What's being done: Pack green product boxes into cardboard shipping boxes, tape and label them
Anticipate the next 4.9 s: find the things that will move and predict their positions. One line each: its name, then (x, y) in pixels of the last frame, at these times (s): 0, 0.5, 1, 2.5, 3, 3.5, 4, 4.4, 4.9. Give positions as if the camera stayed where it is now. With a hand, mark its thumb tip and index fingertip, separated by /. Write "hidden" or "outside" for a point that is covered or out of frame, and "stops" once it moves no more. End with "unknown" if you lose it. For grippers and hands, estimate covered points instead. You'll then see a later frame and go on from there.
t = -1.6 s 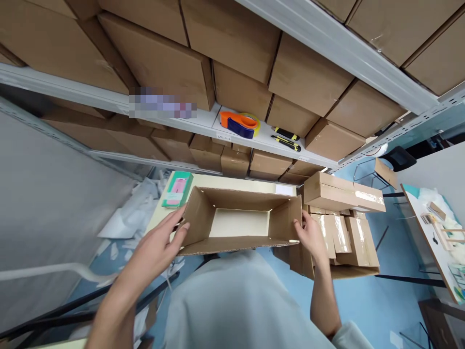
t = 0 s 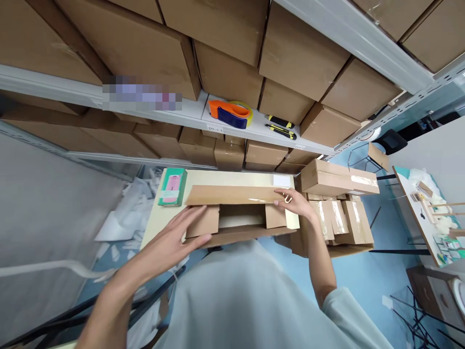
long brown cardboard shipping box: (238, 213) (236, 210) (237, 209) (231, 199) (196, 197) stops
orange and blue tape dispenser: (230, 113) (230, 113) (230, 113) (230, 113) (225, 112) (227, 112) (238, 136) (239, 181) (232, 206)
left hand: (209, 233)/(205, 208) (211, 200)/(203, 190) (215, 202)/(200, 181) (211, 193)/(209, 180) (237, 167)/(233, 153) (233, 140)/(228, 128) (223, 165)/(221, 155) (210, 212)/(216, 203) (172, 222)/(175, 202)
right hand: (273, 201)/(273, 192) (279, 198)/(277, 197) (274, 196)/(276, 197) (266, 190)/(268, 192) (228, 119)/(231, 111) (229, 123)/(232, 112) (222, 145)/(225, 145) (220, 192)/(219, 193) (220, 234)/(228, 219)

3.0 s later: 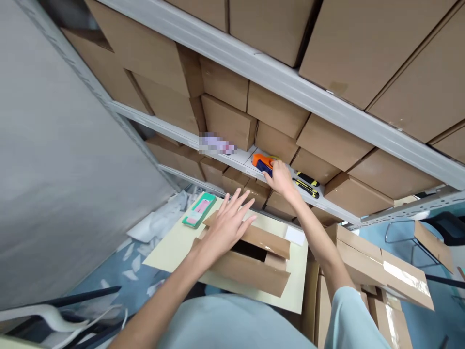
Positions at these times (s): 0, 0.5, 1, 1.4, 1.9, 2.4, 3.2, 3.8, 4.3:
orange and blue tape dispenser: (264, 165) (266, 164) (263, 188) (247, 232) (227, 260) (234, 270) (229, 267) (254, 269) (253, 251)
left hand: (254, 217)/(256, 202) (260, 191)/(260, 180) (241, 214)/(244, 204) (210, 261)/(219, 252) (175, 264)/(186, 245) (160, 292)/(167, 284) (166, 265)/(176, 271) (170, 227)/(173, 242) (182, 221)/(184, 237)
right hand: (263, 172)/(268, 166) (264, 173)/(270, 165) (247, 197)/(251, 195) (226, 243)/(228, 240) (206, 293)/(222, 274) (236, 293)/(231, 292) (222, 291)/(222, 285) (243, 281)/(262, 282) (236, 255)/(256, 261)

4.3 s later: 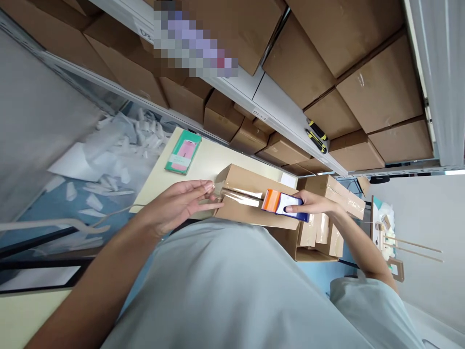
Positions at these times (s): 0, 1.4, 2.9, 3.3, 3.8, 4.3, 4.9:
long brown cardboard shipping box: (253, 199) (250, 200) (254, 197) (252, 197) (262, 201) (250, 197) (264, 204)
orange and blue tape dispenser: (285, 205) (273, 206) (332, 221) (321, 218) (308, 215) (309, 211) (303, 115)
left hand: (216, 181)/(211, 194) (234, 202)/(220, 177) (269, 215)/(242, 174) (269, 211)/(252, 175) (301, 219)/(303, 201) (298, 217)/(303, 199) (299, 140)/(301, 122)
right hand: (286, 213)/(291, 213) (268, 214)/(283, 214) (335, 228)/(336, 230) (316, 222)/(324, 223) (305, 219)/(311, 222) (304, 214)/(308, 216) (298, 128)/(299, 126)

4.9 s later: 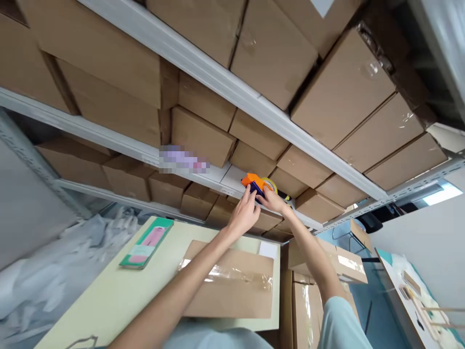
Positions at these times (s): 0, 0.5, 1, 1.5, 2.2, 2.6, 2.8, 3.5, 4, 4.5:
long brown cardboard shipping box: (229, 281) (229, 281) (227, 277) (220, 281) (227, 280) (228, 269) (233, 255) (222, 260) (223, 265) (228, 256)
orange and blue tape dispenser: (257, 186) (247, 184) (252, 188) stops
left hand: (257, 205)/(257, 191) (229, 213)/(232, 200) (196, 270)/(180, 243) unknown
right hand: (257, 196)/(259, 194) (249, 190)/(251, 186) (283, 251)/(283, 237) (274, 273)/(279, 258) (268, 275)/(271, 260) (271, 278)/(273, 257) (268, 280)/(274, 255) (243, 317)/(249, 300) (260, 275)/(254, 277) (272, 273)/(259, 273)

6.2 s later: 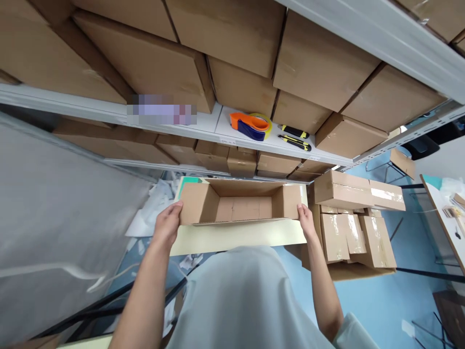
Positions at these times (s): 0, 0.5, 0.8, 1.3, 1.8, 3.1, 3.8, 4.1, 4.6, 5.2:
long brown cardboard shipping box: (240, 204) (196, 265) outside outside outside stops
left hand: (183, 202)/(186, 205) outside outside unknown
right hand: (299, 203)/(296, 211) (266, 205)/(273, 213) (172, 279)/(199, 269) outside outside outside outside unknown

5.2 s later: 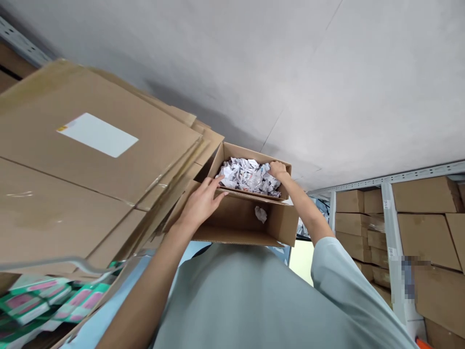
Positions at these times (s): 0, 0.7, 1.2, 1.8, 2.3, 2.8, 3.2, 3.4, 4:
long brown cardboard shipping box: (240, 217) (240, 217) (240, 217) (240, 217) (240, 217) (240, 217) (236, 223) (233, 228) (277, 277)
crumpled white paper wad with blue mark: hidden (273, 189) (246, 217) (244, 225) stops
crumpled clear plastic wrap: hidden hidden hidden hidden (256, 180) (228, 221) (233, 213) stops
left hand: (225, 192)/(225, 178) (226, 192)/(225, 178) (226, 192)/(226, 178) (225, 191)/(225, 177) (226, 193)/(226, 178) (218, 194)/(222, 176) (189, 218)/(186, 198) (188, 217)/(183, 201) (257, 256)/(251, 227)
right hand: (269, 172)/(270, 168) (274, 193)/(276, 192) (259, 209)/(258, 205) (255, 179)/(257, 174) (269, 177)/(267, 170) (242, 227)/(243, 218) (294, 233)/(299, 230) (295, 241)/(294, 244) (335, 335)/(326, 337)

